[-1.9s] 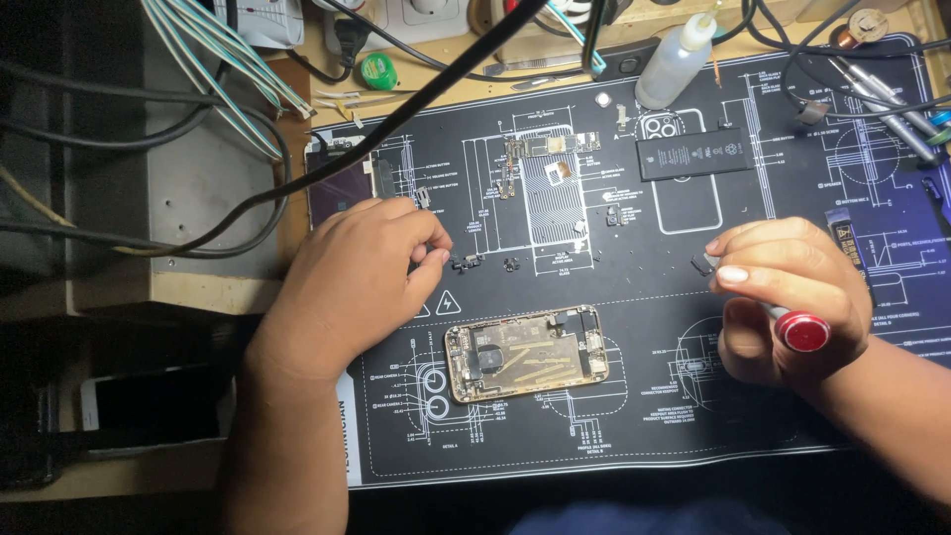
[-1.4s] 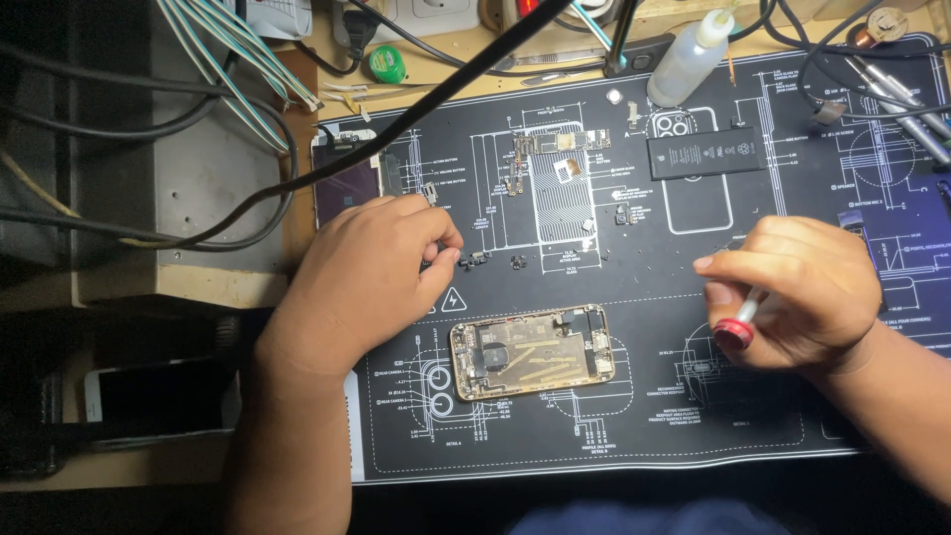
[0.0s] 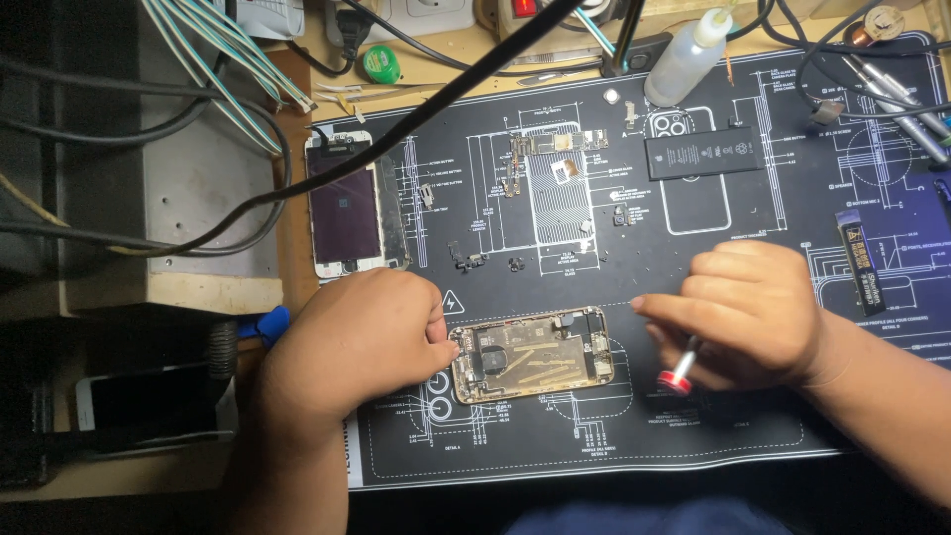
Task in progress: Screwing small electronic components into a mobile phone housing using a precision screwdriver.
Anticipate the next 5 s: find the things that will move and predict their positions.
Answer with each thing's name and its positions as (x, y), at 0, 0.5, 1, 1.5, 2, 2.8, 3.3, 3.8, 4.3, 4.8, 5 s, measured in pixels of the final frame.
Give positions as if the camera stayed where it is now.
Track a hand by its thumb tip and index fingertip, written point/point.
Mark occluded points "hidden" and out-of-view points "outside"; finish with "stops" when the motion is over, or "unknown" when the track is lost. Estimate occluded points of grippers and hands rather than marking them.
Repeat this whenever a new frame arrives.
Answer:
silver precision screwdriver with red cap: (694, 345) (626, 371) (629, 379) (630, 392) (661, 417) (778, 252) (785, 245) (775, 271) (688, 335) (667, 335) (661, 337)
small black and silver speaker module: (720, 260) (720, 260) (720, 260) (720, 260) (720, 260) (720, 260) (720, 260) (687, 286) (610, 337) (591, 330) (589, 329)
left hand: (442, 346)/(424, 359) (427, 350)/(417, 361) (463, 346)/(428, 357) (461, 342)/(424, 342) (479, 343)/(424, 352) (462, 302)/(396, 338) (469, 301)/(421, 339) (550, 320)/(559, 311) (559, 323)/(551, 319) (557, 315)/(561, 312) (557, 314)/(564, 310)
right hand: (649, 323)/(638, 304) (601, 395)/(568, 323) (604, 387)/(568, 333) (585, 389)/(569, 344) (605, 397)/(597, 353) (762, 267)/(716, 247) (771, 264)/(722, 242) (720, 305)/(691, 272) (634, 342)/(619, 320) (618, 333)/(604, 318) (614, 332)/(601, 317)

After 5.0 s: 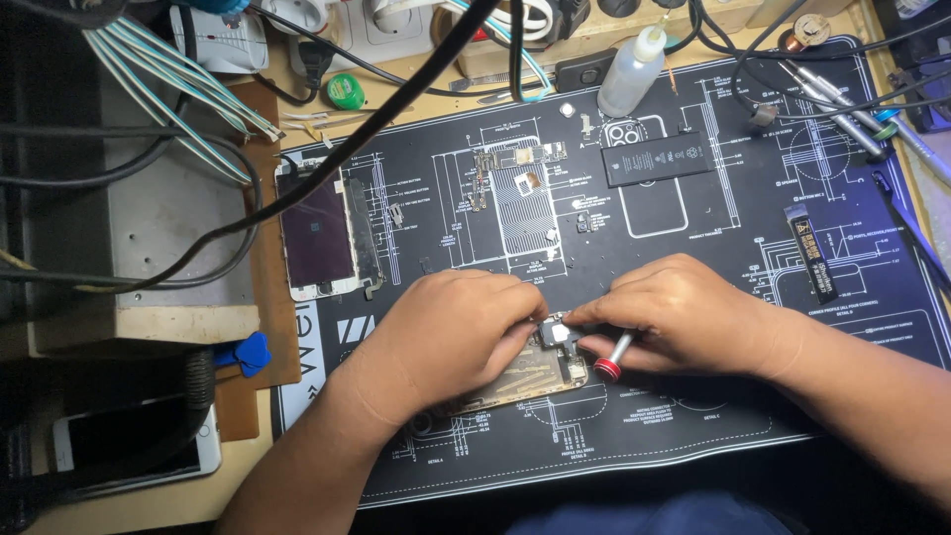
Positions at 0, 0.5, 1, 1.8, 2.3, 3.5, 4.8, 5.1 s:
silver precision screwdriver with red cap: (627, 337) (620, 338) (614, 336) (624, 346) (620, 359) (620, 361) (625, 374) (624, 367)
left hand: (527, 322)/(533, 317) (521, 325)/(530, 327) (529, 336)/(528, 349) (509, 335)/(515, 346) (507, 331)/(509, 350) (521, 328)/(519, 348) (529, 323)/(525, 343) (518, 316)/(519, 338)
right hand: (583, 336)/(570, 322) (581, 331)/(564, 323) (573, 334)/(558, 322) (595, 335)/(568, 322) (602, 323)/(567, 326) (595, 324)/(576, 324) (595, 336)/(576, 334) (601, 329)/(574, 327)

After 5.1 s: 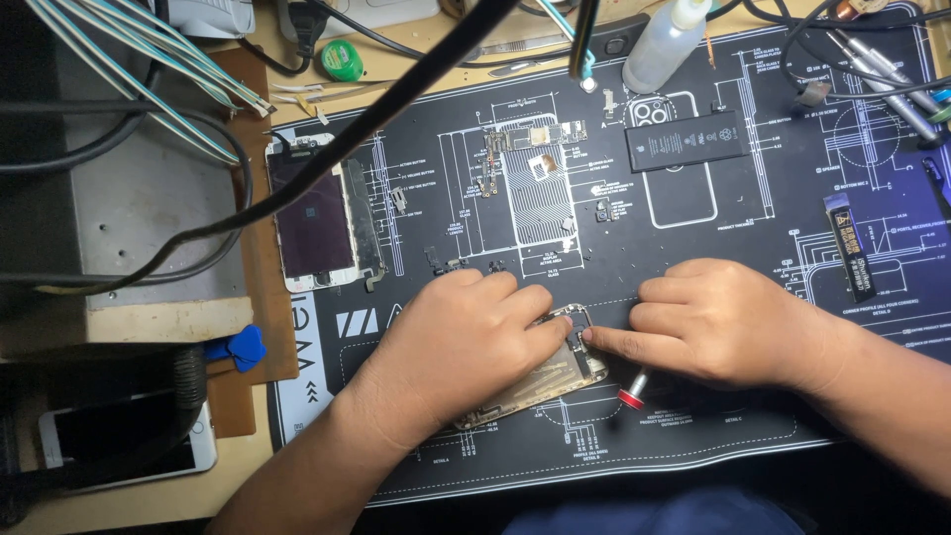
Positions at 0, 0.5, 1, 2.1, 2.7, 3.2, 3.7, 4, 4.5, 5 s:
silver precision screwdriver with red cap: (645, 372) (645, 367) (645, 368) (646, 362) (660, 362) (643, 369) (626, 363) (629, 357) (624, 361) (646, 372)
open gold phone housing: (535, 373) (536, 373) (535, 372) (534, 370) (534, 367) (538, 382) (544, 393) (547, 391) (542, 387) (553, 387)
left hand: (531, 314)/(531, 338) (538, 317)/(563, 320) (524, 313)/(538, 333) (511, 305)/(521, 334) (518, 307)/(523, 336) (554, 338)/(567, 321) (565, 353)/(543, 330) (564, 346)/(534, 339) (566, 337)/(535, 341) (535, 324)/(542, 340)
right hand: (621, 329)/(591, 326) (621, 325)/(592, 324) (625, 326)/(590, 321) (606, 352)/(591, 317) (601, 360)/(596, 305) (606, 346)/(584, 300) (589, 341)/(580, 303) (585, 342)/(584, 306) (590, 341)/(577, 305) (617, 349)/(581, 307)

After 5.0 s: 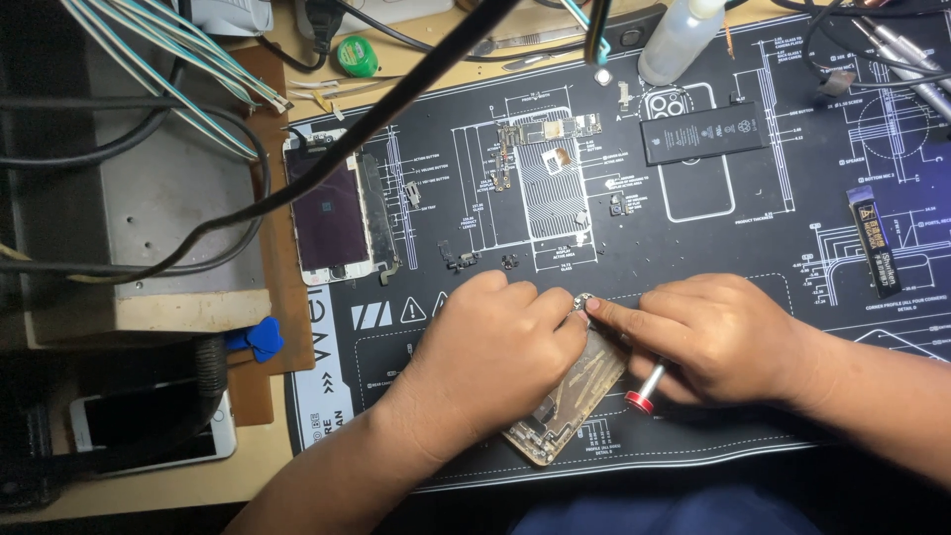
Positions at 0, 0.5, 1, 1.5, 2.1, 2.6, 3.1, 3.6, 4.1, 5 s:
silver precision screwdriver with red cap: (660, 367) (693, 378) (737, 369) (680, 375) (779, 402) (761, 271) (683, 320) (678, 321) (659, 356) (649, 352)
left hand: (548, 319)/(555, 335) (541, 312)/(542, 350) (577, 314)/(573, 326) (576, 315)/(574, 329) (578, 317)/(574, 331) (564, 321)/(586, 325) (580, 320)/(580, 329) (574, 319)/(584, 327) (566, 319)/(577, 333) (566, 323)/(574, 335)
right hand: (631, 344)/(594, 302) (664, 364)/(641, 332) (697, 360)/(661, 324) (637, 360)/(612, 328) (730, 399)/(697, 337) (712, 282)/(729, 230) (631, 336)/(674, 318) (629, 338)/(695, 291) (657, 367)/(648, 348) (647, 368)/(657, 365)

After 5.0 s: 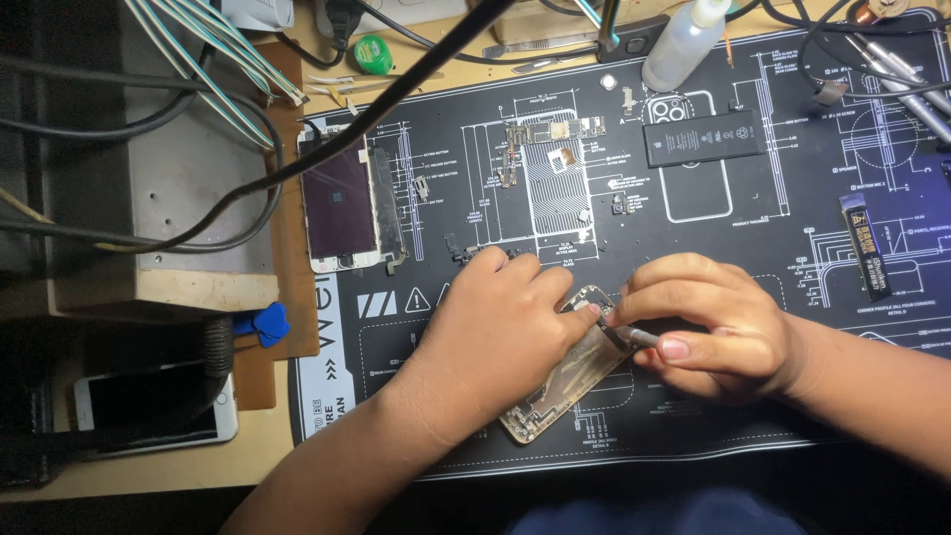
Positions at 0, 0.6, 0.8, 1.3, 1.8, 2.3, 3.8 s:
silver precision screwdriver with red cap: (648, 340) (655, 330) (650, 342) (643, 337) (656, 359) (941, 142) (840, 152)
open gold phone housing: (566, 367) (567, 366) (567, 367) (568, 366) (568, 369) (571, 364) (574, 346)
left hand: (567, 316)/(575, 328) (574, 316)/(580, 323) (570, 315)/(570, 329) (574, 316)/(572, 327) (568, 314)/(575, 326) (550, 311)/(589, 316) (598, 325)/(580, 304)
right hand: (645, 358)/(655, 350) (633, 337)/(669, 330) (645, 351)/(664, 349) (632, 342)/(656, 338) (666, 365)/(628, 332) (927, 146)/outside (817, 156)/(947, 91)

